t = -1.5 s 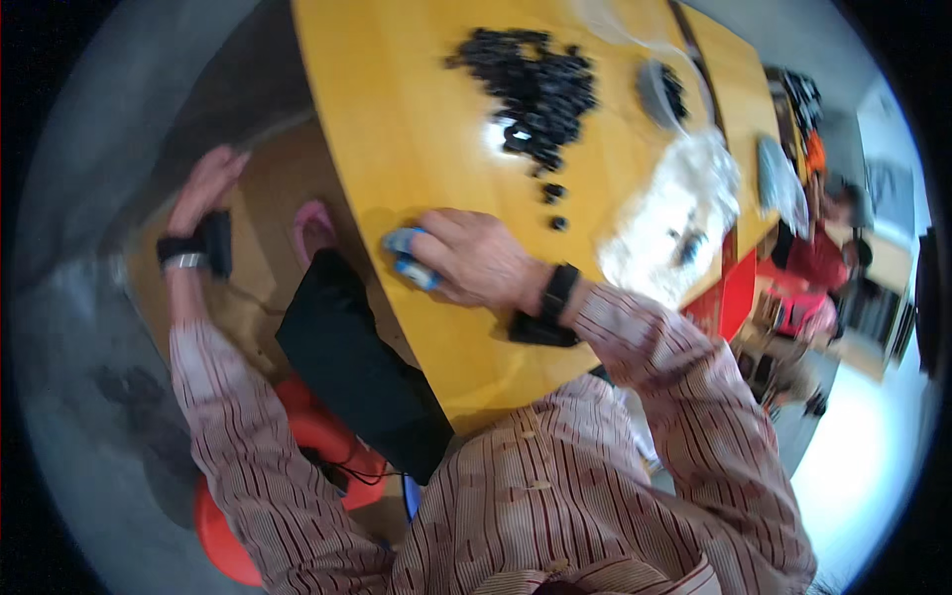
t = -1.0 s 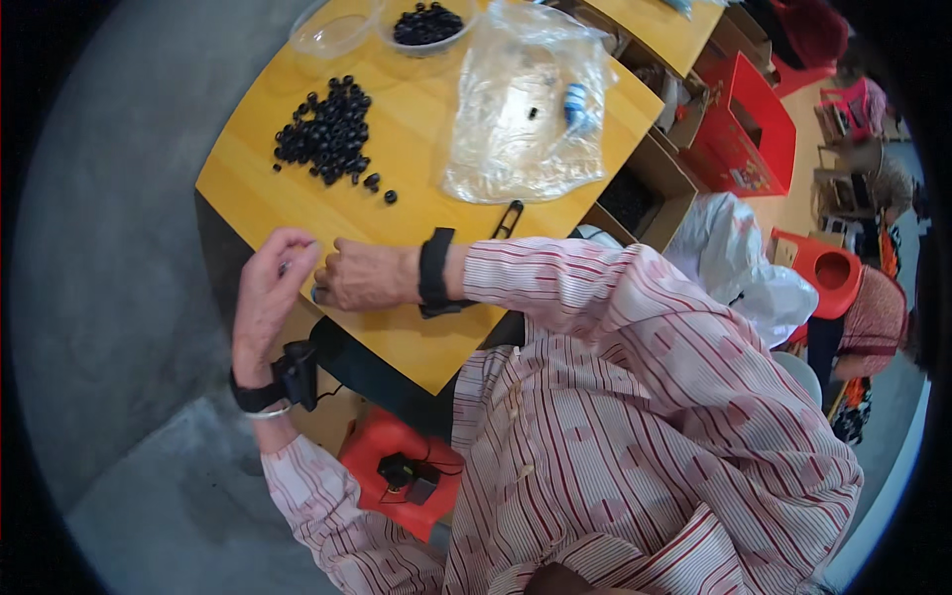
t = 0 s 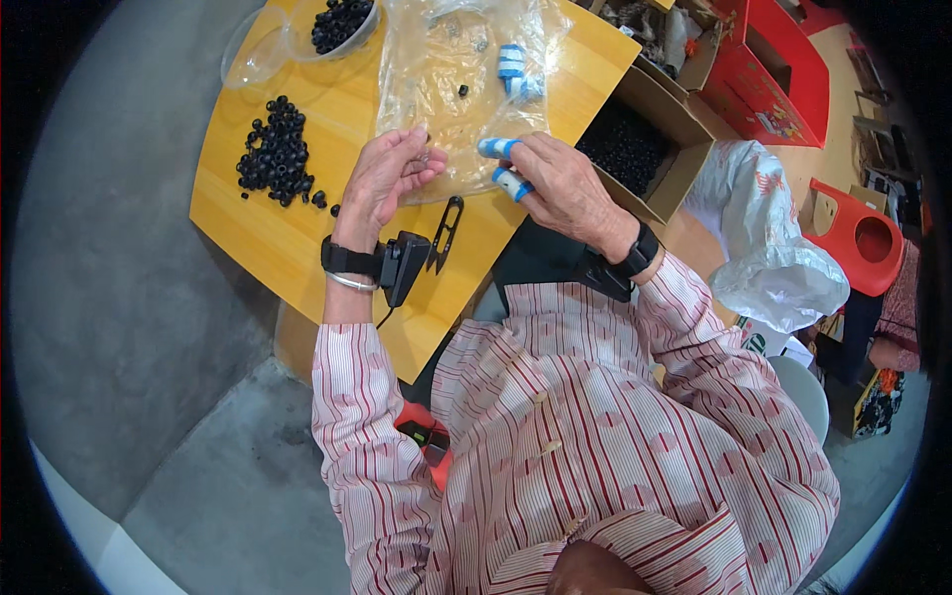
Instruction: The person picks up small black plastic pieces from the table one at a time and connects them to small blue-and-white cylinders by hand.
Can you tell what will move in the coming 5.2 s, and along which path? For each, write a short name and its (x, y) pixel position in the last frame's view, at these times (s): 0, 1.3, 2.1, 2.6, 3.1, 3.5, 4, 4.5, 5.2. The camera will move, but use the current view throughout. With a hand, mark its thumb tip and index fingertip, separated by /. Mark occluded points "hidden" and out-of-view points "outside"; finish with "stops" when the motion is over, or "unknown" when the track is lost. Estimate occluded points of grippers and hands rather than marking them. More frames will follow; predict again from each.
black plastic ring cap: (335, 210) (335, 210) (335, 210) (340, 211) (353, 231) (384, 255) (394, 263) stops
left hand: (425, 128)/(429, 142) (355, 132)/(390, 142) (305, 221)/(312, 215) (352, 211)/(337, 204) (364, 228)/(359, 222) (394, 253)/(387, 242) (404, 262)/(393, 251) (402, 258)/(392, 247) (408, 268)/(398, 252)
right hand: (510, 182)/(508, 161) (522, 214)/(514, 196) (524, 212)/(516, 195) (524, 205)/(513, 190) (520, 205)/(515, 193) (500, 103)/(493, 89) (464, 76)/(454, 58) (455, 74)/(446, 65) (400, 256)/(385, 231)

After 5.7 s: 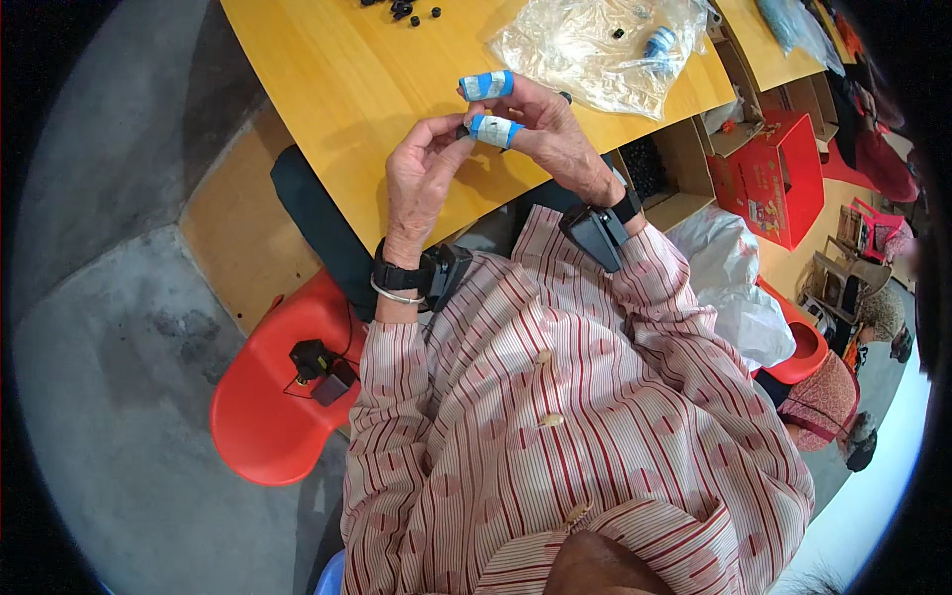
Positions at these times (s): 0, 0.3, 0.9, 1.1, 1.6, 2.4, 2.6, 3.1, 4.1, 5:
black plastic ring cap: (463, 132) (459, 128) (449, 123) (446, 123) (451, 128) (462, 140) (456, 135) (466, 144) stops
left hand: (468, 142)/(466, 117) (460, 141)/(460, 120) (450, 128)/(447, 116) (444, 129)/(444, 116) (453, 133)/(447, 118) (470, 152)/(466, 125) (459, 150)/(458, 123) (458, 151)/(468, 126) (445, 141)/(471, 136) (461, 157)/(460, 143)
right hand: (479, 126)/(464, 96) (476, 134)/(455, 110) (477, 149)/(464, 113) (473, 151)/(458, 107) (479, 154)/(466, 114) (495, 141)/(476, 110) (503, 135)/(478, 88) (514, 135)/(464, 111) (516, 149)/(483, 117) (541, 118)/(531, 89)

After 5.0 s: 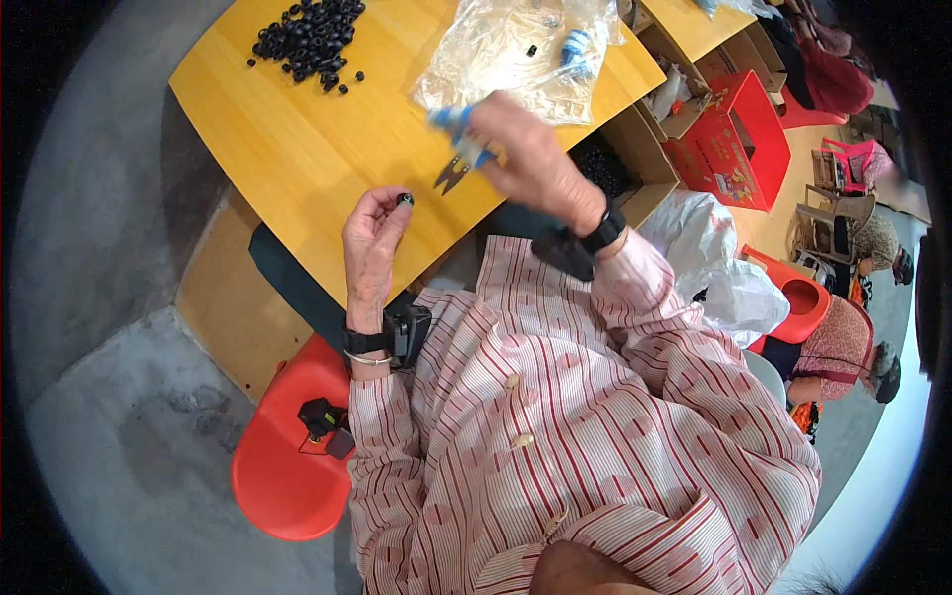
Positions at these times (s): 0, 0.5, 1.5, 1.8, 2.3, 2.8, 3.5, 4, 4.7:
black plastic ring cap: (405, 199) (403, 197) (401, 197) (402, 195) (402, 193) (375, 178) (369, 182) (385, 188) (406, 194)
small black plastic insert: (531, 51) (531, 51) (531, 51) hidden hidden hidden (397, 180) (407, 178) (421, 177)
left hand: (408, 208)/(405, 195) (406, 205)/(403, 191) (405, 206)/(401, 192) (405, 204)/(401, 189) (405, 202)/(402, 187) (378, 181)/(375, 169) (372, 193)/(363, 177) (387, 197)/(379, 180) (412, 202)/(404, 185)
right hand: (469, 155)/(451, 132) (544, 45)/(549, 30) (556, 38)/(563, 30) (540, 60)/(539, 42) (529, 61)/(528, 44) (414, 154)/(399, 130) (416, 177)/(398, 144) (414, 198)/(397, 160) (429, 178)/(408, 141)

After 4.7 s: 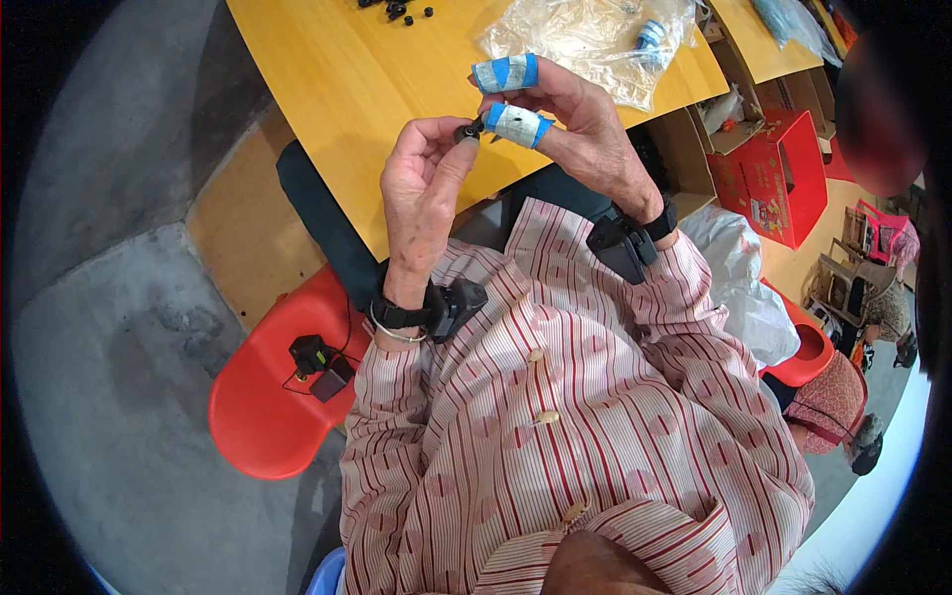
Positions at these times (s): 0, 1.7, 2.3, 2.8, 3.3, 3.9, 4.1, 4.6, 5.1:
black plastic ring cap: (466, 134) (464, 140) (483, 147) (488, 156) (492, 158) (494, 167) (490, 168) (487, 170) (486, 185)
left hand: (471, 144)/(464, 125) (458, 145)/(463, 130) (477, 147)/(486, 138) (479, 153)/(490, 147) (467, 152)/(485, 152) (480, 159)/(489, 165) (476, 160)/(485, 169) (483, 182)/(468, 143) (508, 237)/(500, 143)
right hand: (498, 120)/(482, 79) (500, 157)/(488, 101) (501, 156)/(492, 123) (505, 169)/(491, 135) (493, 177)/(495, 137) (493, 189)/(498, 149) (491, 192)/(496, 155) (490, 200)/(494, 160) (485, 216)/(491, 172)

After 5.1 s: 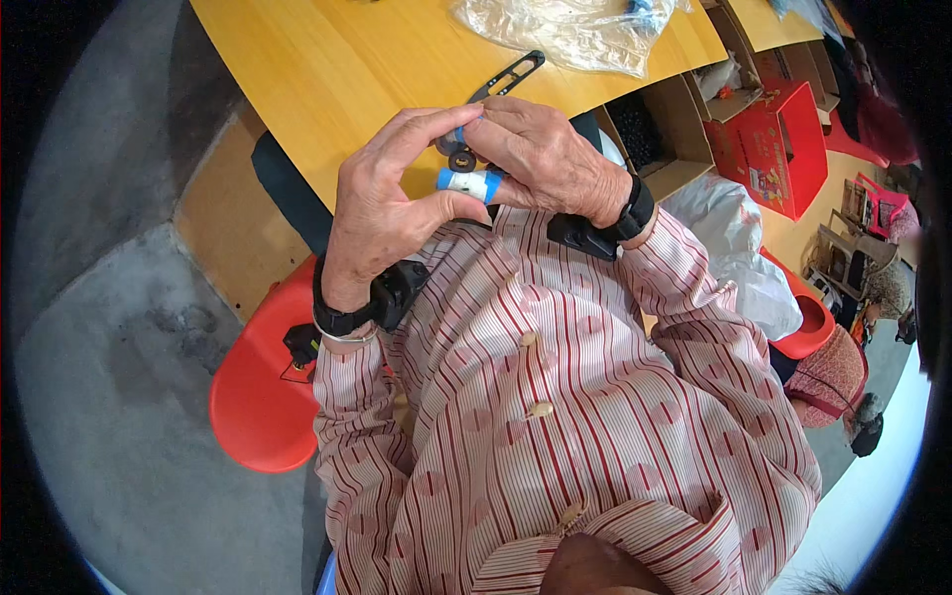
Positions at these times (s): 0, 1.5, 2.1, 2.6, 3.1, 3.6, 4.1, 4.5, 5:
black plastic ring cap: hidden outside outside outside outside (404, 47) (452, 84) (430, 92) (447, 96)
small black plastic insert: hidden hidden hidden hidden hidden (412, 52) (464, 80) (484, 59) (506, 34)
left hand: (489, 216)/(474, 113) (445, 139)/(445, 88) (369, 24)/(361, 22) outside (347, 2)/outside (387, 48)/(399, 43) (445, 89)/(446, 78) (431, 99)/(430, 84) (442, 108)/(434, 92)
right hand: (463, 194)/(467, 145) (646, 104)/(660, 94) (696, 130)/(707, 119) (684, 146)/(692, 134) (679, 146)/(687, 136) (593, 86)/(597, 57) (479, 94)/(470, 57) (502, 67)/(493, 33) (543, 18)/(539, 3)

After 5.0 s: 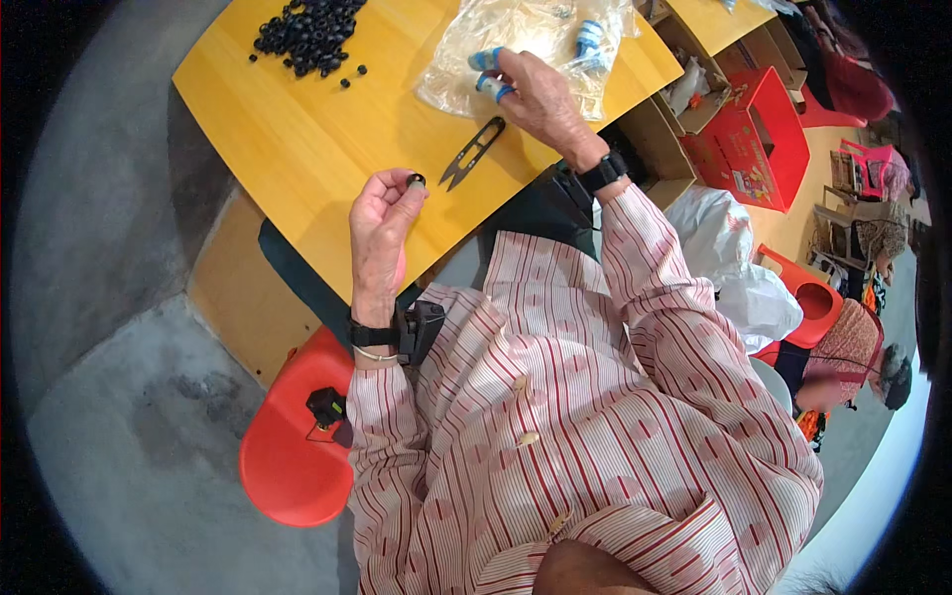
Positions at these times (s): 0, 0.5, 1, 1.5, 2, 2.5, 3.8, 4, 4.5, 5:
black plastic ring cap: (416, 181) (425, 176) (426, 179) (428, 176) (428, 176) (429, 173) (392, 169) stops
small black plastic insert: (457, 113) (472, 88) stops
left hand: (416, 190)/(409, 175) (426, 185)/(418, 174) (428, 187)/(420, 176) (428, 184)/(420, 173) (428, 182)/(420, 172) (429, 181)/(421, 170) (394, 171)/(392, 162) (394, 171)/(392, 162) (406, 173)/(395, 159) (397, 170)/(387, 162)
right hand: (492, 84)/(486, 70) (553, 43)/(548, 29) (562, 16)/outside (569, 30)/(559, 15) (579, 38)/(565, 22) (573, 41)/(561, 24) (447, 169)/(415, 145) (443, 172)/(418, 145) (451, 179)/(414, 161) (433, 183)/(410, 142)

